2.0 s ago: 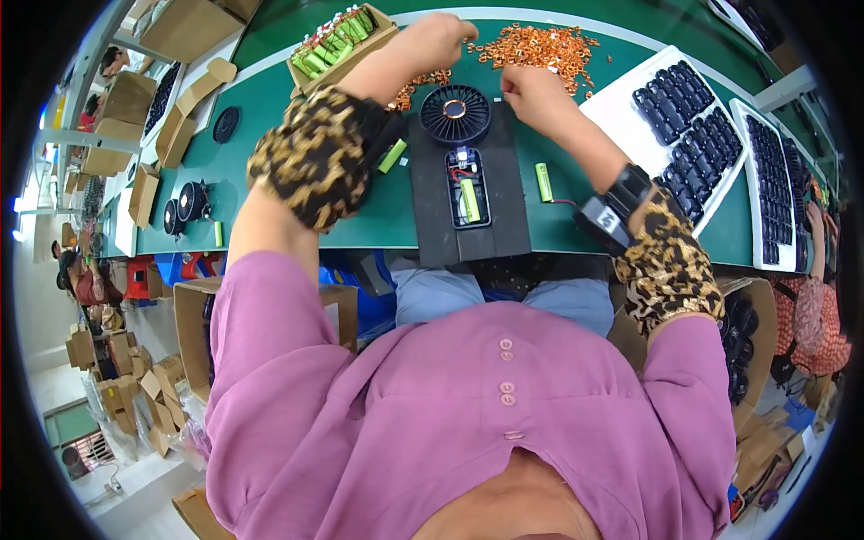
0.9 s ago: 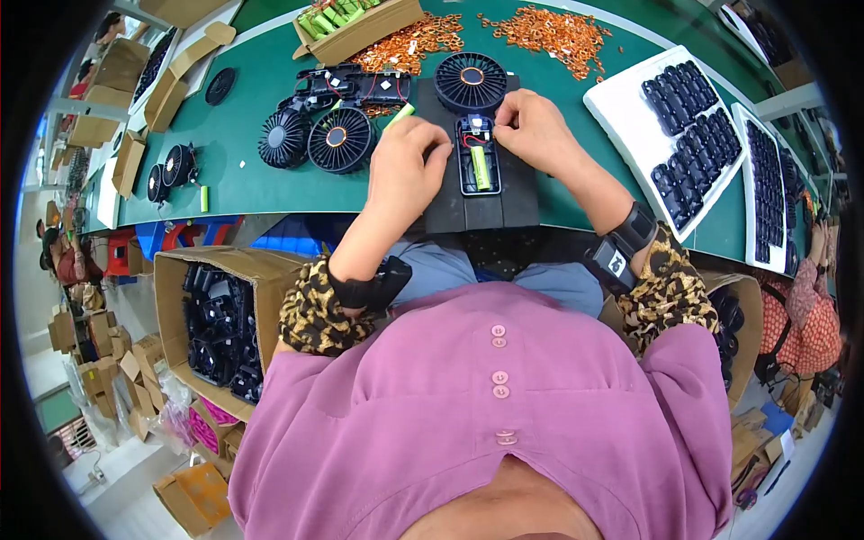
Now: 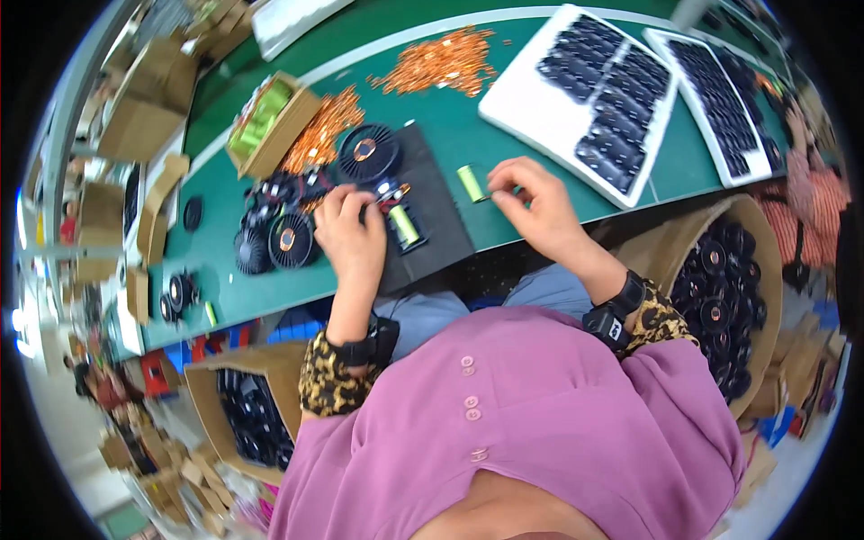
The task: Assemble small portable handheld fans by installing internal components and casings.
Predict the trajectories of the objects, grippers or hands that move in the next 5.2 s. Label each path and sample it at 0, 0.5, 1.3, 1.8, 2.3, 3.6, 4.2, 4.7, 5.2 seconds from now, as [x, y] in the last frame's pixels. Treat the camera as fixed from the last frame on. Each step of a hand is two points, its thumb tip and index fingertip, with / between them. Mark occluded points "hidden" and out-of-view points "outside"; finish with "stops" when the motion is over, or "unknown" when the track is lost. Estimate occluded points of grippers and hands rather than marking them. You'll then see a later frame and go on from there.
dark handheld fan with battery in its handle: [382, 181] [382, 181] [382, 181] [382, 181] [382, 181] hidden [418, 101] outside outside
dark handle cover: [564, 81] [564, 81] [470, 189] [412, 203] [395, 214] hidden [428, 135] outside outside
left hand: [372, 205]/[371, 196] [532, 59]/[518, 55] [434, 140]/[430, 130] [368, 228]/[366, 218] [371, 231]/[369, 222] [405, 171]/[392, 126] [342, 266]/[314, 245] [262, 409]/[259, 402] [236, 410]/[229, 397]
right hand: [498, 196]/[498, 189] [574, 209]/[575, 200] [498, 204]/[478, 190] [424, 222]/[419, 177] [404, 229]/[408, 181] [358, 159]/[353, 128] [428, 46]/[418, 42] outside outside

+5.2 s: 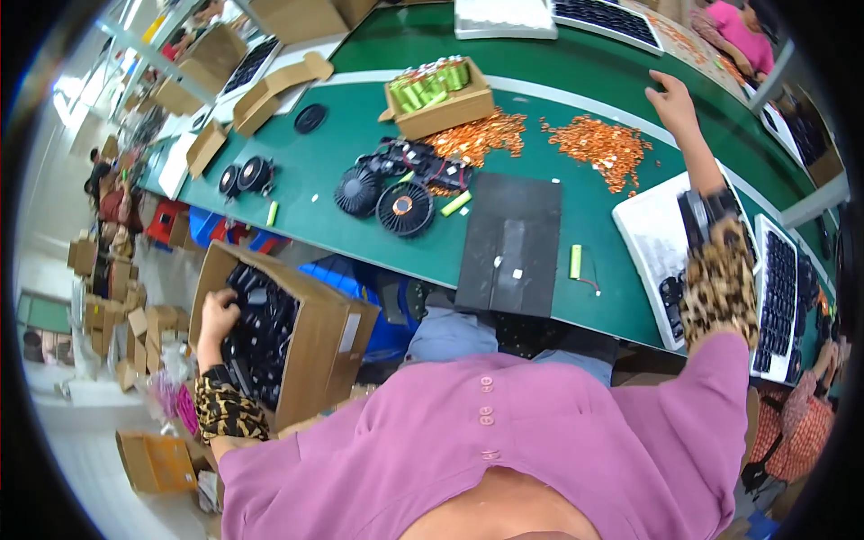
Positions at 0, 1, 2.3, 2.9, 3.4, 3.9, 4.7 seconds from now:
dark handheld fan with battery in its handle: [689, 124] [718, 197] stops
dark handle cover: [678, 110] [718, 172] stops
dark open handle shell: hidden [441, 233] [378, 243] [377, 237] [420, 161] [522, 243] [514, 265]
round fan head with copper ring: [405, 209] [405, 209] [405, 209] [426, 210] [495, 106] [563, 160] [534, 194]
green battery with wire: hidden hidden hidden hidden [521, 242] [499, 311] [502, 318]
small blue circuit board: hidden hidden hidden hidden [507, 232] [506, 270] [507, 280]
left hand: [233, 308]/[233, 293] [402, 204]/[434, 182] [350, 217]/[371, 201] [360, 210]/[372, 194] [390, 117]/[429, 107] [507, 198]/[542, 198] [510, 246]/[508, 236]
right hand: [647, 90]/[651, 68] [469, 261]/[460, 239] [453, 276]/[439, 268] [456, 218]/[421, 192] [507, 111]/[511, 59] [566, 172]/[587, 137] [531, 172]/[537, 166]

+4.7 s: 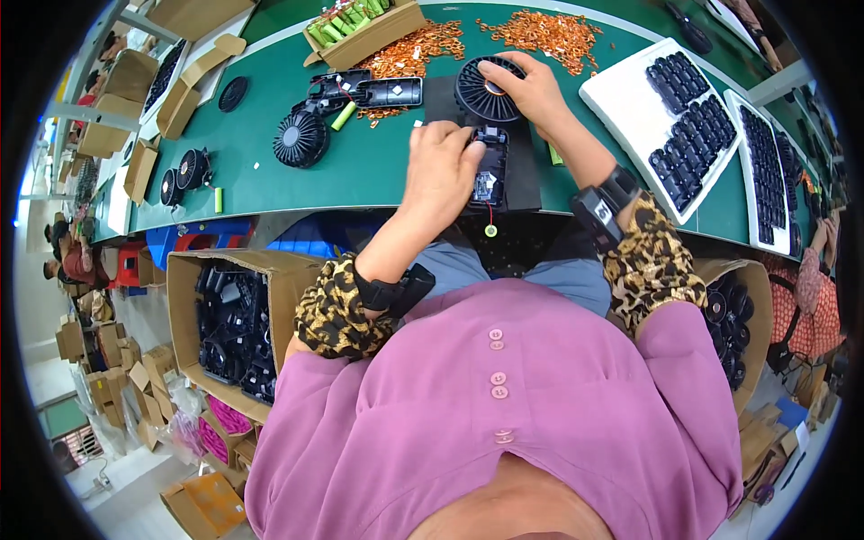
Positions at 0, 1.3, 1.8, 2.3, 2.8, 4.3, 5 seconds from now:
round fan head with copper ring: [490, 89] [470, 90] stops
green battery with wire: [490, 231] [506, 220] hidden hidden hidden hidden hidden
small blue circuit board: [485, 186] [483, 156] [499, 137] [488, 128] [482, 131] stops
left hand: [478, 148]/[472, 139] [456, 163]/[479, 125] [484, 185]/[479, 126] [484, 191]/[468, 137] [486, 193]/[471, 147] [482, 189]/[467, 151] [469, 139]/[467, 136]
right hand: [480, 67]/[485, 63] [483, 183]/[498, 178] [518, 143]/[519, 135] [506, 131]/[509, 130] [497, 131]/[499, 131] stops

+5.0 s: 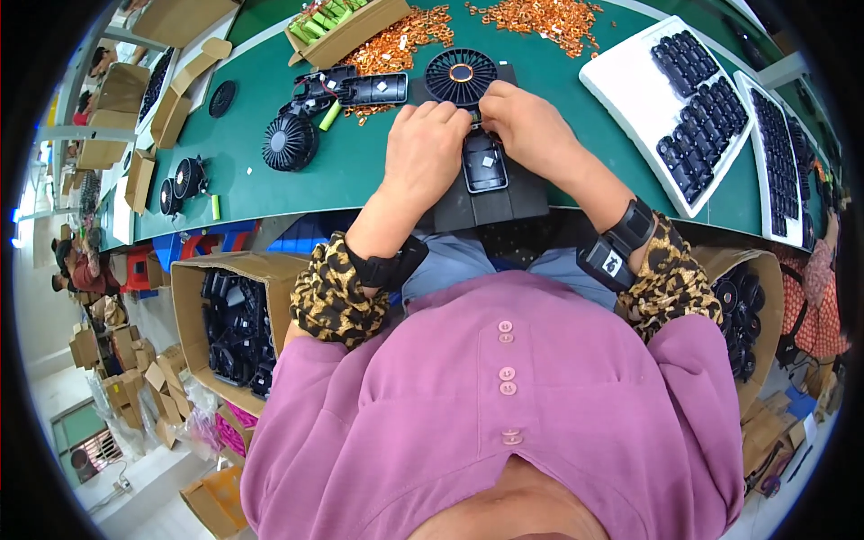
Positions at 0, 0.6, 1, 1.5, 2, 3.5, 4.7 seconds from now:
left hand: [464, 132]/[462, 129] [460, 135]/[458, 130] [452, 144]/[456, 133] [445, 142]/[450, 133] [445, 142]/[454, 135] [451, 141]/[457, 135] [453, 136]/[459, 130]
right hand: [488, 123]/[490, 122] [484, 152]/[482, 110] [481, 163]/[487, 102] [478, 180]/[497, 104] [478, 185]/[494, 100] [476, 180]/[498, 97] [482, 132]/[491, 116]

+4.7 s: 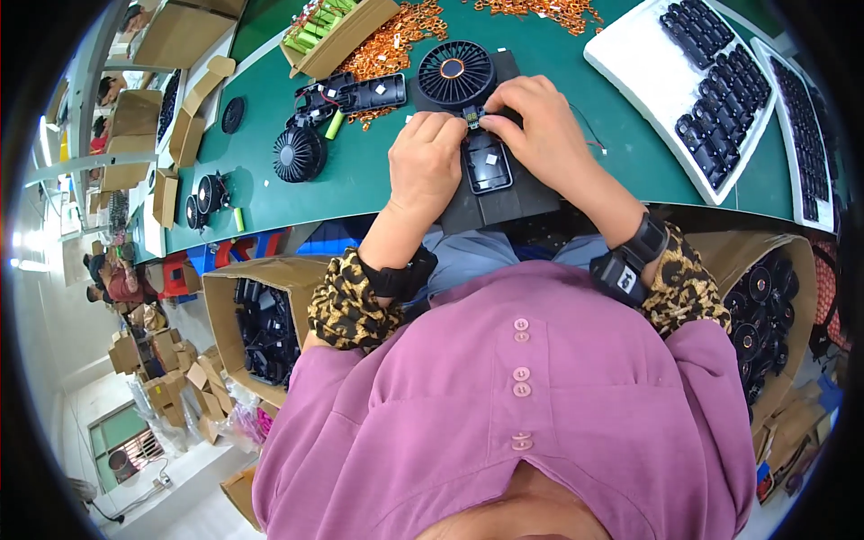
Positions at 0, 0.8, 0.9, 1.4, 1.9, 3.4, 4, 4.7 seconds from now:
green battery with wire: hidden [537, 137] [540, 139] [501, 167] [504, 151] [490, 157] stops
left hand: [458, 132]/[463, 126] [458, 152]/[479, 124] [460, 150]/[480, 117] [472, 138]/[517, 119] [482, 140]/[489, 132] [377, 127]/[374, 122] [371, 123]/[370, 114] [398, 151]/[396, 146]
right hand: [487, 125]/[494, 108] [541, 150]/[556, 143] [545, 151]/[559, 145] [537, 179]/[522, 164] [523, 157]/[521, 144] [516, 18]/[510, 8] [501, 18]/[497, 13] [548, 111]/[542, 101]

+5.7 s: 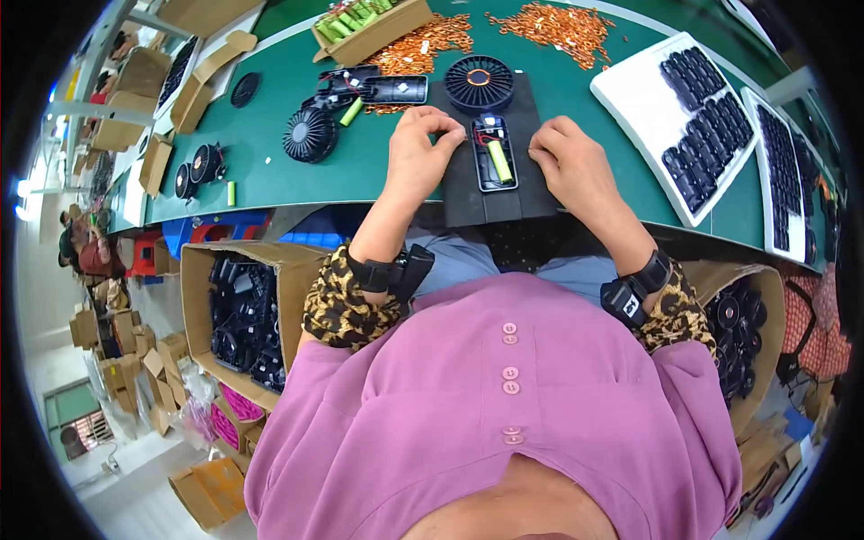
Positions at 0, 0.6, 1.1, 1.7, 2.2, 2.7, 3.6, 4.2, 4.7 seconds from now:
dark handle cover: [679, 88] [679, 88] [679, 88] [679, 88] [679, 88] [674, 85] [505, 143] [495, 144] hidden
left hand: [463, 137]/[456, 133] [468, 139]/[462, 138] [467, 140]/[465, 132] [462, 134]/[461, 129] [639, 58]/[632, 51] [657, 50]/[655, 44] [442, 153]/[439, 145] [448, 155]/[446, 150] [518, 125]/[538, 116]
right hand: [536, 151]/[539, 148] [537, 147]/[543, 146] [514, 133]/[521, 130] [507, 132]/[516, 129] [610, 187]/[614, 191] [691, 186]/[690, 183] [506, 164]/[518, 127] [491, 159]/[510, 127] [500, 168]/[484, 150]

